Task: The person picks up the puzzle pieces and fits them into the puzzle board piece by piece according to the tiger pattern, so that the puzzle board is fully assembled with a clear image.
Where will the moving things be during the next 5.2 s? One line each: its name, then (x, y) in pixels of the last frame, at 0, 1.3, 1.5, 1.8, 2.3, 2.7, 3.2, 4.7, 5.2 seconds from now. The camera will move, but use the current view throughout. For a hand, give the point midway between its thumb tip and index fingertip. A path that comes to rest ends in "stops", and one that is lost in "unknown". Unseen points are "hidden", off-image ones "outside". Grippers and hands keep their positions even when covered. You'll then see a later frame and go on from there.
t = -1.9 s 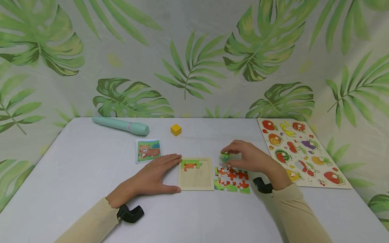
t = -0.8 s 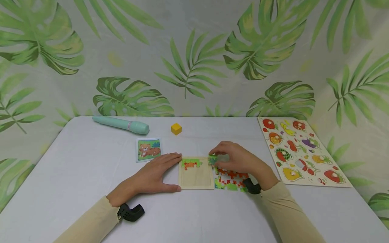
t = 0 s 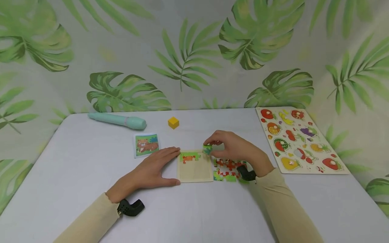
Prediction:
green puzzle piece with blue tree: (207, 149) (202, 156) stops
right hand: (210, 149) (204, 156) (205, 156) (204, 157) (203, 157) (203, 158) (204, 155) (220, 163) (220, 163)

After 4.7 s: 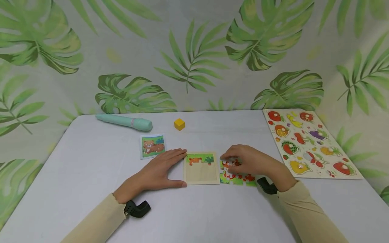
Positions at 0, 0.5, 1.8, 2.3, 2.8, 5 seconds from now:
green and orange tiger cheek puzzle piece: (227, 164) (227, 164) (227, 165) (227, 164) (225, 163) (200, 162)
right hand: (226, 165) (227, 166) (227, 166) (227, 164) (225, 163) (202, 161)

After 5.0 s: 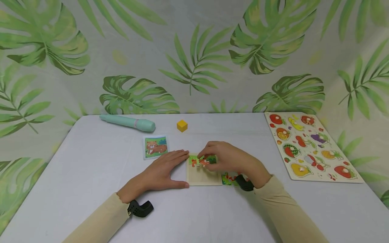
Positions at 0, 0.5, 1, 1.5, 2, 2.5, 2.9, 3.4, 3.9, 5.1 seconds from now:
green and orange tiger cheek puzzle piece: (202, 163) (198, 164) (195, 167) stops
right hand: (204, 162) (200, 164) (198, 167) (197, 168) (197, 169) (196, 169) (197, 169) (199, 171) (199, 172) (212, 164)

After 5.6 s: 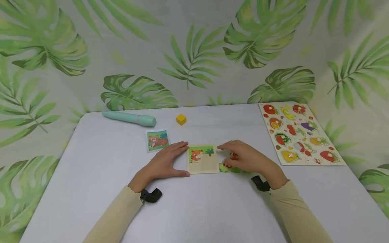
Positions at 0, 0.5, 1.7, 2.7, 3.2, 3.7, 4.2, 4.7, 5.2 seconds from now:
orange tiger face puzzle piece: (234, 157) (234, 157) (234, 157) (235, 157) (234, 154) (232, 152) (229, 150) (222, 149) (216, 150)
right hand: (223, 154) (231, 153) (236, 155) (237, 156) (237, 154) (236, 151) (233, 150) (226, 148) (219, 149)

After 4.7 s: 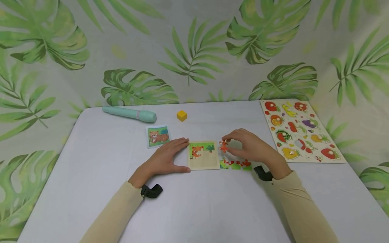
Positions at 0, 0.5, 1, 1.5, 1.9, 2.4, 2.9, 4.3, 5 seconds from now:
orange tiger face puzzle piece: (223, 146) (217, 147) (212, 148) (207, 151) (205, 154) stops
right hand: (227, 145) (220, 146) (215, 148) (211, 150) (208, 153) (206, 155) (205, 156) (218, 154) (230, 152)

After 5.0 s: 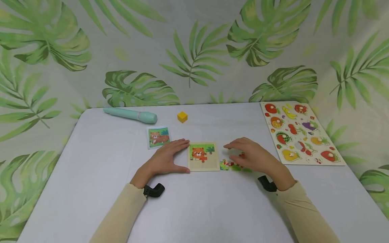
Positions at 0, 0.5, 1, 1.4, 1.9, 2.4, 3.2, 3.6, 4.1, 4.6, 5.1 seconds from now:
right hand: (230, 154) (238, 152) (245, 152) (246, 153) (247, 155) (247, 157) (247, 156) (247, 156) (248, 155) (246, 155) (242, 153)

